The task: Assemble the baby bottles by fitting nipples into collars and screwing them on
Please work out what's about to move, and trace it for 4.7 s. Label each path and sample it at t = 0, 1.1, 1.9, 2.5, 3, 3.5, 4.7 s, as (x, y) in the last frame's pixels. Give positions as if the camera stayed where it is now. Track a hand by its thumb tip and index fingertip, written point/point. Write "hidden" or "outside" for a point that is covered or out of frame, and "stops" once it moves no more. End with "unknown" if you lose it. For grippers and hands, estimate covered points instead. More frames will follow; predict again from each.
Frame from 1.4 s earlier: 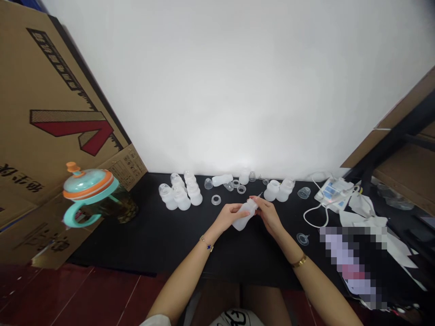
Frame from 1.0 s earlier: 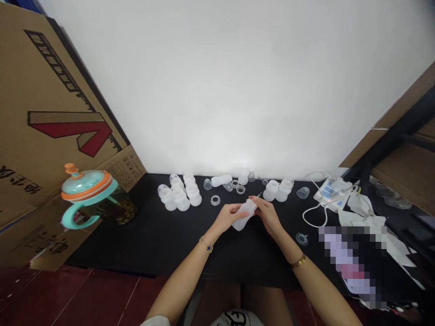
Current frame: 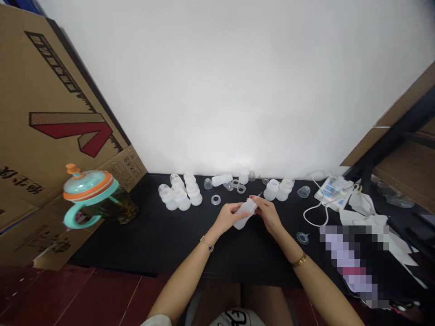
left hand: (251, 213)/(252, 208) (251, 213)/(252, 210) (251, 213)/(251, 208) (249, 210)/(251, 210) (249, 211)/(250, 209) (249, 210)/(249, 206) (244, 205)/(239, 198)
right hand: (254, 197)/(248, 198) (254, 197)/(248, 197) (253, 197)/(248, 198) (253, 198)/(248, 197) (251, 199)/(247, 196) (251, 198)/(247, 195) (247, 203)/(242, 198)

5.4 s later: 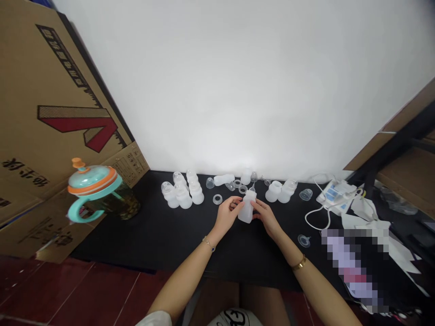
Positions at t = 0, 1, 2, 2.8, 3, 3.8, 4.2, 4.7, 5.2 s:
clear plastic bottle cap: (231, 186) (231, 185) (233, 192) (233, 193) (232, 191) (229, 189) (229, 189) (230, 191) (234, 194)
left hand: (244, 202)/(243, 200) (224, 189)/(233, 182) (231, 189)/(231, 188) (228, 189)/(230, 190) (227, 189)/(229, 189) (223, 186)/(227, 188) (223, 187)/(225, 188) (227, 188)/(228, 189) (232, 191)/(233, 192)

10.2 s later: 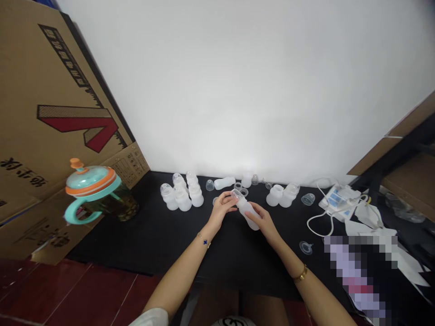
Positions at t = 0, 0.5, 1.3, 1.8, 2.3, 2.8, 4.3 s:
frosted baby bottle with collar and nipple: (249, 215) (248, 217) (245, 219) (245, 225) stops
clear plastic bottle cap: (237, 197) (238, 198) (241, 197) (245, 201) (246, 205) stops
left hand: (238, 199)/(235, 194) (238, 198)/(236, 195) (241, 201)/(242, 198) (245, 207)/(245, 203) (246, 210)/(246, 206) (249, 214)/(245, 196) (254, 235)/(247, 192)
right hand: (246, 212)/(244, 203) (245, 213)/(244, 203) (244, 215)/(245, 197) (244, 219)/(251, 193) (243, 223)/(251, 192) stops

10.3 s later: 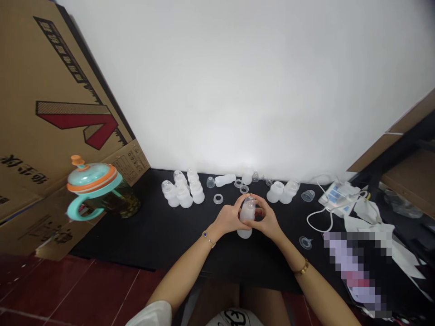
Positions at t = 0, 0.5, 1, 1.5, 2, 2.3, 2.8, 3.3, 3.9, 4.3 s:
frosted baby bottle with collar and nipple: (245, 223) (246, 222) (246, 207) (245, 207) (243, 208) (242, 208) (245, 204) (244, 203) (213, 191) (209, 190)
clear plastic bottle cap: (249, 206) (249, 206) (259, 200) (258, 198) (249, 191) (244, 190) (246, 185) (246, 187) (215, 183) (212, 181)
left hand: (248, 226)/(247, 195) (248, 225)/(248, 195) (250, 212)/(245, 195) (254, 214)/(248, 198) (252, 208)/(243, 197) (242, 199)/(240, 197) (244, 201)/(242, 193) (248, 206)/(243, 193) (219, 187)/(211, 174) (214, 186)/(210, 174)
right hand: (244, 221)/(250, 195) (244, 221)/(250, 196) (254, 206)/(258, 191) (256, 204)/(256, 191) (253, 202)/(251, 190) (246, 210)/(245, 196) (251, 205)/(249, 194) (248, 209)/(249, 195) (249, 208)/(246, 199) (249, 208)/(246, 200)

